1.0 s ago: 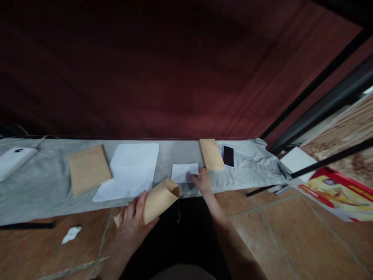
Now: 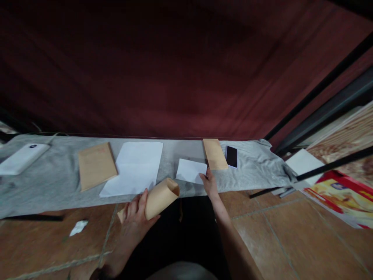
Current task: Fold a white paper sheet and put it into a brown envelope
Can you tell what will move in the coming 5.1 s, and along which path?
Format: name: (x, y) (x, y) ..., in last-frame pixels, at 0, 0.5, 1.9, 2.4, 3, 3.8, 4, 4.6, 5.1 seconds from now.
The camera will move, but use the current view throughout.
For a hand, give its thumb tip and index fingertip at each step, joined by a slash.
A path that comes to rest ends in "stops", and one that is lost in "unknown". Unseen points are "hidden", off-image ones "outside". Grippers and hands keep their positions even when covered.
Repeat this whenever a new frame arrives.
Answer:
brown envelope: (150, 203) (150, 204) (161, 209) (162, 210) (164, 210) (169, 200) (173, 185) (172, 180) (173, 180)
folded white paper: (192, 171) (188, 189) (188, 192) (190, 192) (191, 192) hidden hidden hidden hidden
left hand: (153, 212)/(146, 192) (155, 213)/(148, 192) (164, 223)/(164, 195) (165, 225)/(166, 197) (166, 226)/(169, 198) (170, 218)/(167, 194) (161, 209)/(155, 197) (180, 190)/(178, 185) (180, 190)/(178, 184)
right hand: (201, 174)/(200, 172) (201, 186)/(200, 190) (185, 194)/(182, 201) (188, 194)/(186, 202) (187, 194)/(186, 201) (190, 195)/(190, 203) (195, 188)/(194, 196) (194, 186)/(189, 190) (195, 186)/(191, 188)

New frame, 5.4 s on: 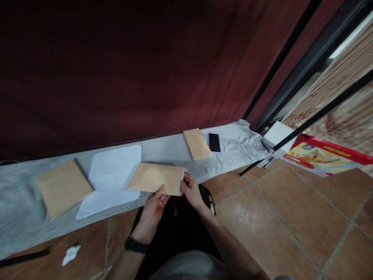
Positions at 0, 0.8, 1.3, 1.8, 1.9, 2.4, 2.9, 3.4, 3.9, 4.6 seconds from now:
brown envelope: (157, 179) (167, 162) stops
left hand: (165, 187)/(163, 181) (164, 169)/(157, 161) (162, 171)/(161, 162) (165, 183)/(166, 174) (165, 182)/(167, 174) (160, 184)/(170, 177) (159, 186)/(169, 180) (162, 185)/(167, 182) (171, 154)/(171, 146) (175, 159)/(177, 151)
right hand: (181, 182)/(179, 177) (181, 173)/(185, 168) (176, 176)/(180, 171) (179, 177)/(175, 170) (178, 178)/(173, 171) stops

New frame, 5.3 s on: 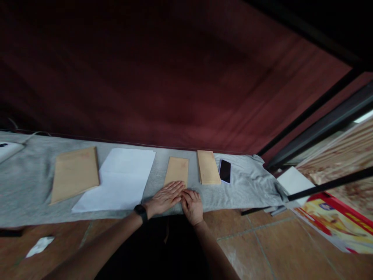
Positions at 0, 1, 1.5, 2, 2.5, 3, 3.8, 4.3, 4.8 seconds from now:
left hand: (180, 200)/(185, 188) (172, 214)/(177, 197) (173, 215)/(178, 197) (173, 216)/(177, 197) (171, 216)/(176, 199) (173, 212)/(177, 199) (178, 182)/(180, 173) (172, 203)/(177, 190) (171, 203)/(175, 196)
right hand: (183, 199)/(180, 193) (170, 181)/(167, 174) (173, 170)/(173, 163) (173, 184)/(172, 174) (173, 197)/(171, 186) (176, 209)/(174, 197) (178, 206)/(174, 196) (179, 206)/(174, 197) (178, 203)/(174, 197)

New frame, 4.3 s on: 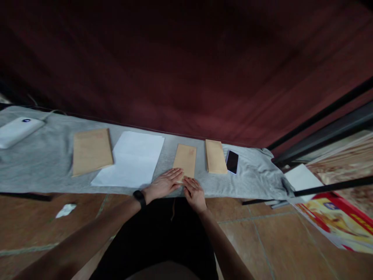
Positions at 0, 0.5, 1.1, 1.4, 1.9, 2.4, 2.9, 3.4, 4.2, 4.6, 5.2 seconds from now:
left hand: (180, 186)/(184, 175) (178, 186)/(182, 180) (178, 186)/(182, 180) (178, 186)/(182, 180) (178, 185)/(182, 180) (178, 186)/(182, 181) (176, 183)/(181, 178) (173, 184)/(180, 183) (172, 187)/(179, 181) (170, 189)/(174, 181) (184, 192)/(187, 182)
right hand: (185, 189)/(181, 181) (185, 187)/(182, 181) (189, 177)/(186, 171) (189, 165)/(189, 158) (188, 162)/(190, 155) (184, 184)/(184, 173) (187, 182)/(184, 177) (187, 181)/(184, 177) (184, 191)/(184, 181) (189, 192)/(188, 182) (189, 192)/(188, 182)

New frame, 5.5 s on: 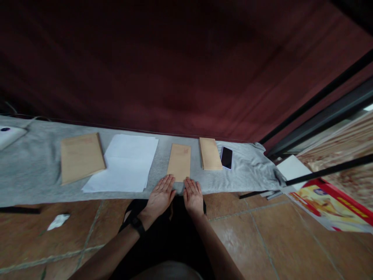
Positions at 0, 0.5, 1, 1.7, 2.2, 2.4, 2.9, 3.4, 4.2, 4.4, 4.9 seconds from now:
left hand: (174, 192)/(176, 179) (169, 193)/(174, 179) (172, 194)/(175, 181) (175, 195)/(177, 181) (178, 193)/(181, 180) (178, 188)/(181, 177) (182, 162)/(183, 154) (187, 155)/(190, 149) (185, 175)/(189, 167) (184, 182)/(187, 173) (181, 192)/(184, 177)
right hand: (186, 191)/(184, 181) (173, 191)/(173, 181) (179, 190)/(178, 180) (182, 190)/(181, 181) stops

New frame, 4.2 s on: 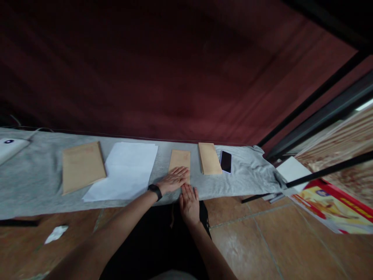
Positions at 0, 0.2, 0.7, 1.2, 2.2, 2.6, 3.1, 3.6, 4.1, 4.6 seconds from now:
left hand: (185, 180)/(189, 172) (184, 188)/(188, 178) (182, 198)/(184, 183) (180, 200)/(182, 184) (177, 198)/(178, 183) (174, 192)/(172, 182) (171, 183)/(168, 173) (176, 180)/(176, 172) (180, 183)/(176, 176) (168, 183)/(171, 173)
right hand: (183, 197)/(182, 186) (183, 197)/(181, 187) (182, 198)/(181, 186) (183, 197)/(183, 186) (180, 198)/(180, 187) (180, 198)/(181, 187) (181, 197)/(181, 186) (182, 192)/(183, 182) (188, 185)/(184, 190) (187, 190)/(183, 188)

